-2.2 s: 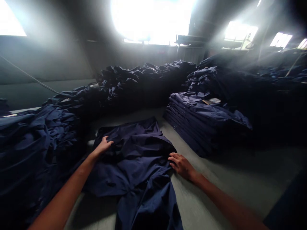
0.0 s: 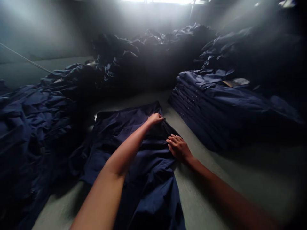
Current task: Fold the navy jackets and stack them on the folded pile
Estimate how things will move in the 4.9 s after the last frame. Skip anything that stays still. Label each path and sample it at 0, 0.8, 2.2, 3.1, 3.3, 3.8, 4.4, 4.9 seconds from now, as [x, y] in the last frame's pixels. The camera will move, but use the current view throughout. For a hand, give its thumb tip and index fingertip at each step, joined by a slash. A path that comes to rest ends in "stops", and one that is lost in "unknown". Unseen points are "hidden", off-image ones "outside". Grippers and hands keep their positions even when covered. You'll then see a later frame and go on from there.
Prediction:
left hand: [164, 118]/[162, 120] [164, 134]/[164, 127] [158, 130]/[160, 124] [126, 142]/[121, 134] [126, 143]/[122, 135] [138, 134]/[134, 127] [123, 137]/[121, 132] [120, 138]/[118, 132]
right hand: [170, 145]/[166, 142] [169, 146]/[167, 138] [171, 142]/[169, 136] [158, 131]/[159, 124] stops

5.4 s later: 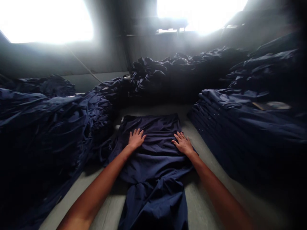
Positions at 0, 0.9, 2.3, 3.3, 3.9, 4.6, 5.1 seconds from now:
navy hooded jacket: [154, 162] [153, 163] [148, 174] [136, 172] [148, 170] [146, 174] [151, 169]
left hand: [145, 136]/[143, 131] [112, 147]/[110, 142] [106, 161]/[95, 158] [90, 154]/[91, 148] [119, 172]/[122, 161] [117, 174]/[120, 166] [118, 174]/[119, 167]
right hand: [173, 140]/[174, 134] [173, 141]/[174, 135] [102, 147]/[101, 141] [62, 146]/[81, 153] unknown

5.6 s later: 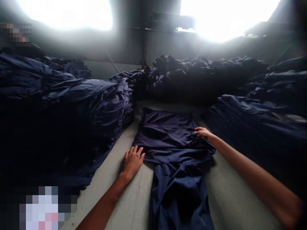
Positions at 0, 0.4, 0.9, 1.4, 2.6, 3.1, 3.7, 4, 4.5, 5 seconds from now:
navy hooded jacket: [174, 153] [173, 153] [171, 152] [169, 151] [171, 151] [174, 154] [173, 154] [175, 154] [175, 154] [175, 160]
left hand: [142, 154]/[142, 148] [147, 142]/[149, 134] [152, 130]/[151, 126] [148, 133]/[148, 128] [149, 133]/[149, 126] [146, 199]/[156, 188] [147, 202]/[159, 188] [146, 205]/[159, 190] [147, 211]/[162, 209] [152, 220]/[162, 224]
right hand: [194, 131]/[194, 130] [174, 135]/[172, 129] [176, 137]/[174, 130] [184, 139]/[183, 132] [187, 138]/[184, 132] [214, 204]/[201, 195] [210, 209]/[201, 202] [209, 211]/[202, 202] [212, 215]/[203, 205] outside

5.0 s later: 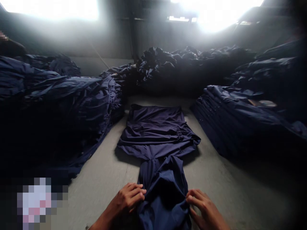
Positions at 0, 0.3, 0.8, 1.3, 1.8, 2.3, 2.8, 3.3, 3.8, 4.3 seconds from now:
navy hooded jacket: [159, 148] [159, 151] [159, 130] [157, 131] [157, 130] [158, 128] stops
left hand: [136, 197]/[144, 200] [135, 200]/[143, 202] [143, 117]/[142, 117] [151, 133]/[152, 122] [148, 138]/[152, 124] [145, 133]/[149, 118] [141, 130]/[147, 119] [141, 123]/[143, 122] stops
right hand: [191, 206]/[186, 208] [189, 203]/[185, 205] [179, 121]/[178, 120] [167, 131]/[165, 125] [166, 135]/[166, 125] [172, 131]/[168, 123] [168, 126]/[167, 125] [172, 122]/[171, 122] [177, 123]/[176, 121] [177, 123]/[176, 121]

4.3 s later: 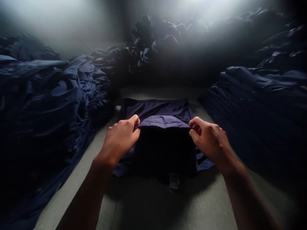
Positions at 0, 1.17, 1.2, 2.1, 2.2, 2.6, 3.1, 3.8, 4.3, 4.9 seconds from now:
navy hooded jacket: [162, 137] [163, 139] [163, 139] [160, 135] [160, 134] [160, 134] [161, 137] [161, 139] [160, 142] [159, 143]
left hand: [136, 130]/[137, 128] [130, 154]/[138, 151] [130, 155]/[138, 153] [157, 149]/[159, 135] [157, 149]/[159, 136] [156, 149]/[159, 137] [175, 182]/[175, 174] [169, 170]/[169, 174] [171, 167]/[168, 171] [172, 170]/[173, 169]
right hand: [193, 131]/[191, 128] [206, 156]/[195, 149] [204, 157]/[194, 151] [171, 148]/[166, 137] [171, 148]/[166, 138] [172, 148]/[168, 137] [191, 170]/[184, 165] [192, 183]/[186, 180] [177, 191]/[174, 178] [179, 187]/[177, 183]

